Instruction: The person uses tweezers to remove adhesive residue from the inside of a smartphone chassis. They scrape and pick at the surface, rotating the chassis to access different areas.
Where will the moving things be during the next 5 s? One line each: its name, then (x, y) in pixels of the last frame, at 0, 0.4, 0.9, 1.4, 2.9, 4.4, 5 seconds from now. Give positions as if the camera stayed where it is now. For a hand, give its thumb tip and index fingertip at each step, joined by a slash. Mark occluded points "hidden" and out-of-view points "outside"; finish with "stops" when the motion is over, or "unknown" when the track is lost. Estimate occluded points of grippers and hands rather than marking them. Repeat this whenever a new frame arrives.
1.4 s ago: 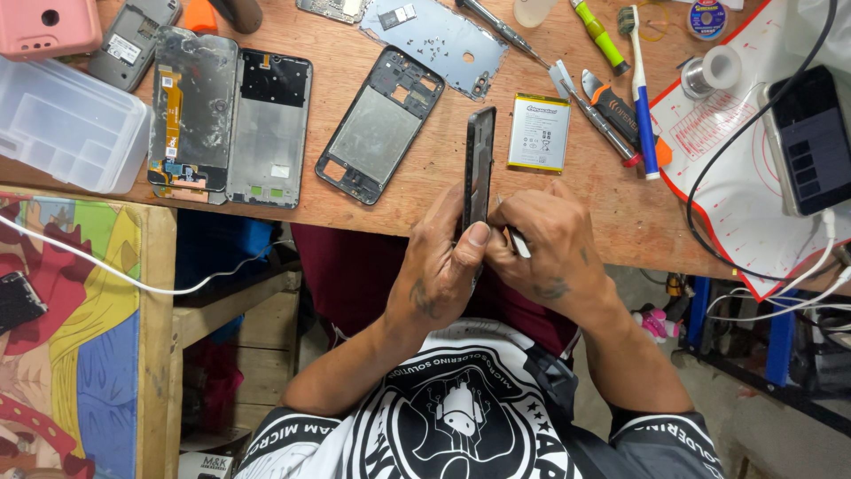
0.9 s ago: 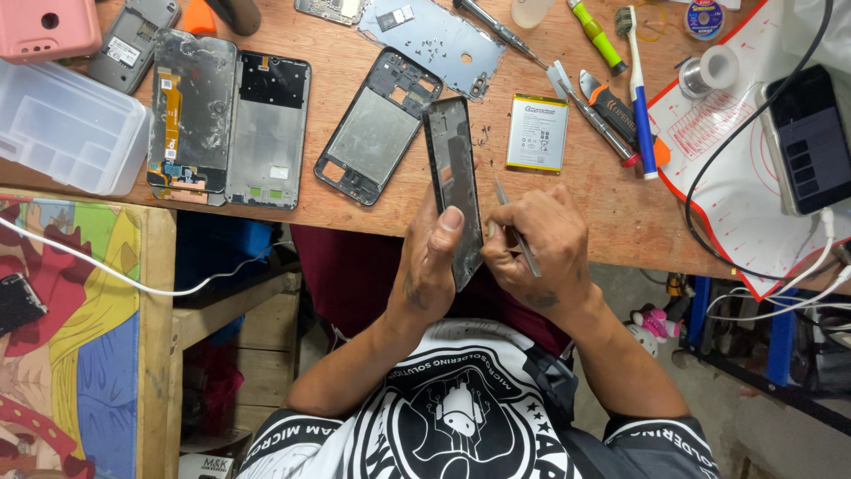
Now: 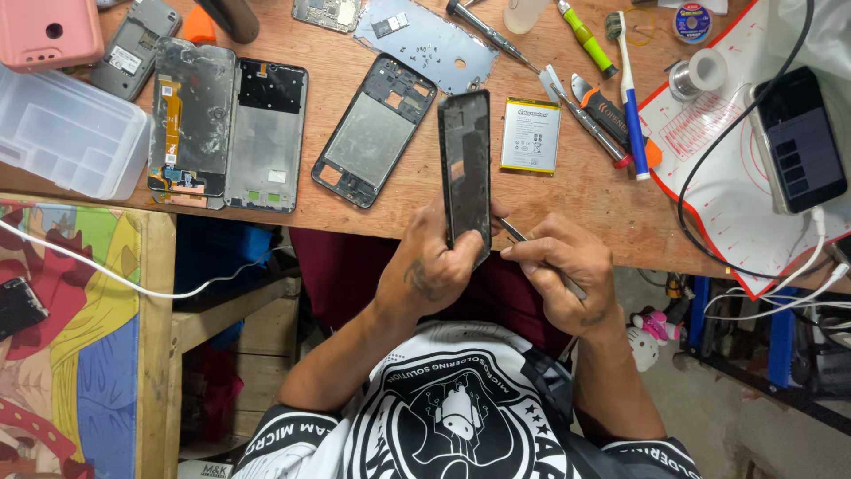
black smartphone chassis: (467, 176) (430, 165) (367, 185) (315, 177) (438, 146) (434, 169) (433, 171)
metal tweezers: (543, 259) (583, 225) (502, 162) (525, 254) (513, 189) (507, 269) (494, 281)
left hand: (467, 235)/(490, 212) (446, 219)/(459, 184) (395, 240)/(409, 172) (355, 232)/(348, 144) (449, 219)/(417, 164) (447, 214)/(429, 156) (453, 216)/(441, 155)
right hand: (532, 266)/(516, 254) (576, 240)/(566, 203) (483, 179)/(475, 138) (504, 231)/(486, 204) (477, 207)/(492, 185) (495, 255)/(513, 263) (486, 271)/(496, 283)

